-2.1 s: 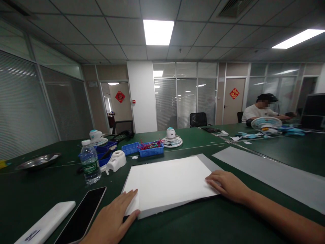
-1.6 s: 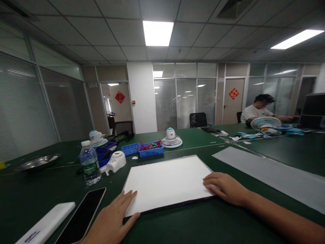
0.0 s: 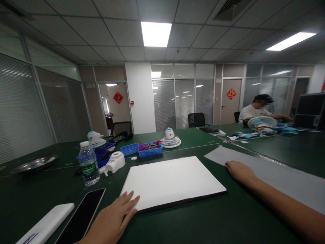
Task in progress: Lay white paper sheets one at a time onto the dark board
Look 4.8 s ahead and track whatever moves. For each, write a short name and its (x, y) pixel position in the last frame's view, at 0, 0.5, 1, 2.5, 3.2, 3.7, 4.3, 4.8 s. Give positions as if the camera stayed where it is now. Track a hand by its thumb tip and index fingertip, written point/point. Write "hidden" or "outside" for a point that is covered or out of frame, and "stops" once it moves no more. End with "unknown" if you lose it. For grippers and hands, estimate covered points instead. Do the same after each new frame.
opaque white sheet: (169, 181) (169, 181) (169, 181) (169, 181) (169, 181) (169, 181) (169, 181) (174, 175)
translucent sheet: hidden (214, 171) (182, 178) (172, 179) (174, 179) (169, 182) (169, 181) (170, 178)

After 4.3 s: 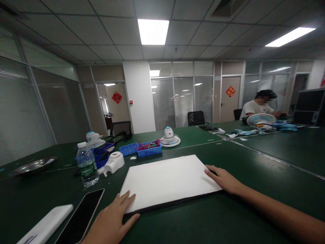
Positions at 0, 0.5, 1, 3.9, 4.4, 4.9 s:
opaque white sheet: (168, 181) (168, 177) (168, 179) (253, 161) stops
translucent grayish sheet: hidden hidden hidden hidden (174, 175) (174, 183)
left hand: (136, 216)/(134, 196) (135, 214)/(135, 196) (135, 214)/(134, 194) (141, 221)/(157, 205) (143, 213)/(155, 198) (141, 207)/(141, 191)
right hand: (205, 171)/(204, 167) (213, 164)/(207, 158) (213, 172)/(209, 158) unknown

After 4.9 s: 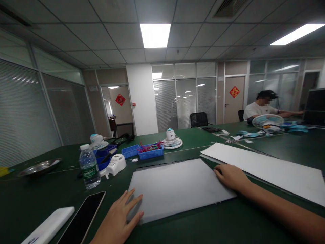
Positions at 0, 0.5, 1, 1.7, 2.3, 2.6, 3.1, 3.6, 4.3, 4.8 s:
opaque white sheet: (259, 167) (259, 167) (259, 167) (259, 167) (259, 167) (259, 167) (259, 167) (263, 172) (174, 181) (166, 183)
translucent sheet: hidden hidden hidden (200, 175) (180, 183) (170, 184) (169, 185) (169, 185) hidden hidden
left hand: (140, 213)/(141, 196) (136, 206)/(135, 193) (134, 201)/(133, 192) (133, 203)/(133, 191) (136, 210)/(135, 191) (140, 214)/(137, 192) (139, 215)/(137, 196) (140, 218)/(136, 198) (138, 221)/(136, 193) (137, 217)/(137, 197)
right hand: (213, 171)/(213, 170) (210, 173)/(206, 169) (231, 165)/(231, 159) (203, 187)/(199, 183) (203, 186)/(198, 181) (204, 181)/(201, 177) (217, 166)/(215, 161) (231, 166)/(231, 169) (201, 188)/(195, 175) (202, 184)/(201, 183)

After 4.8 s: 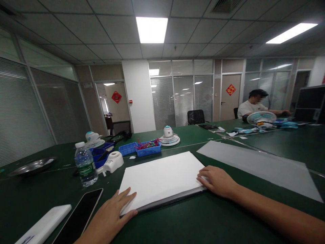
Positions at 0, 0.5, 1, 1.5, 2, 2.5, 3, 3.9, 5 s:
dark glossy board: (170, 203) (170, 203) (170, 203) (170, 203) (170, 203) (170, 203) (170, 203) (170, 203) (171, 196)
translucent sheet: (254, 167) (254, 167) (256, 169) (252, 170) (211, 172) (189, 174) (164, 188) (167, 182) (166, 176)
left hand: (136, 211)/(135, 193) (136, 212)/(136, 194) (135, 213)/(136, 196) (135, 213)/(136, 196) (135, 214)/(136, 196) (134, 214)/(133, 191) (136, 229)/(135, 192) (135, 213)/(135, 194) (132, 220)/(130, 192)
right hand: (199, 178)/(198, 177) (222, 160)/(222, 158) (223, 160)/(224, 156) (216, 162)/(222, 158) (200, 178)/(199, 167) (203, 174)/(201, 170) (199, 179)/(196, 179) (204, 173)/(204, 165) (210, 165)/(206, 157)

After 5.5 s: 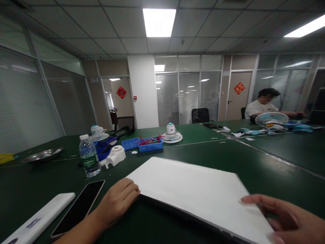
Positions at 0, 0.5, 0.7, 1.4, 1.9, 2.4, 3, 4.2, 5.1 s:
dark glossy board: (185, 215) (226, 205) (226, 198) (229, 197) (209, 186) (164, 178) (167, 201) stops
opaque white sheet: (193, 191) (249, 183) (261, 178) (274, 172) (267, 162) (257, 165) (257, 165) (257, 165) (203, 174)
translucent sheet: (193, 191) (249, 183) (261, 178) hidden hidden hidden hidden hidden hidden
translucent grayish sheet: hidden hidden hidden (230, 176) (238, 166) (232, 164) (166, 169) (120, 178) (120, 178)
left hand: (138, 192)/(139, 194) (191, 179)/(194, 172) (202, 176)/(206, 170) (201, 184)/(209, 180) (167, 199)/(184, 194) (122, 211)/(149, 193) (124, 201)/(136, 185) (126, 198)/(130, 187) (127, 194)/(129, 185)
right hand: (271, 234)/(242, 205) (253, 212)/(237, 186) (226, 190)/(220, 173) (227, 181)/(222, 167) (237, 168)/(232, 157) (234, 167)/(233, 161) (193, 182)/(181, 172) (226, 162)/(229, 159) unknown

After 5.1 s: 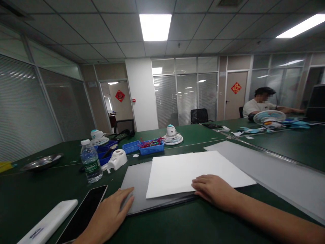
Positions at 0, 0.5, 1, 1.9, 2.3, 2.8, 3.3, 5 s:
opaque white sheet: (207, 174) (173, 182) (168, 181) (167, 178) (168, 177) (167, 179) stops
left hand: (133, 198)/(134, 189) (136, 199)/(136, 189) (138, 212)/(136, 190) (137, 205)/(134, 190) (138, 207)/(136, 190) (138, 213)/(136, 192) stops

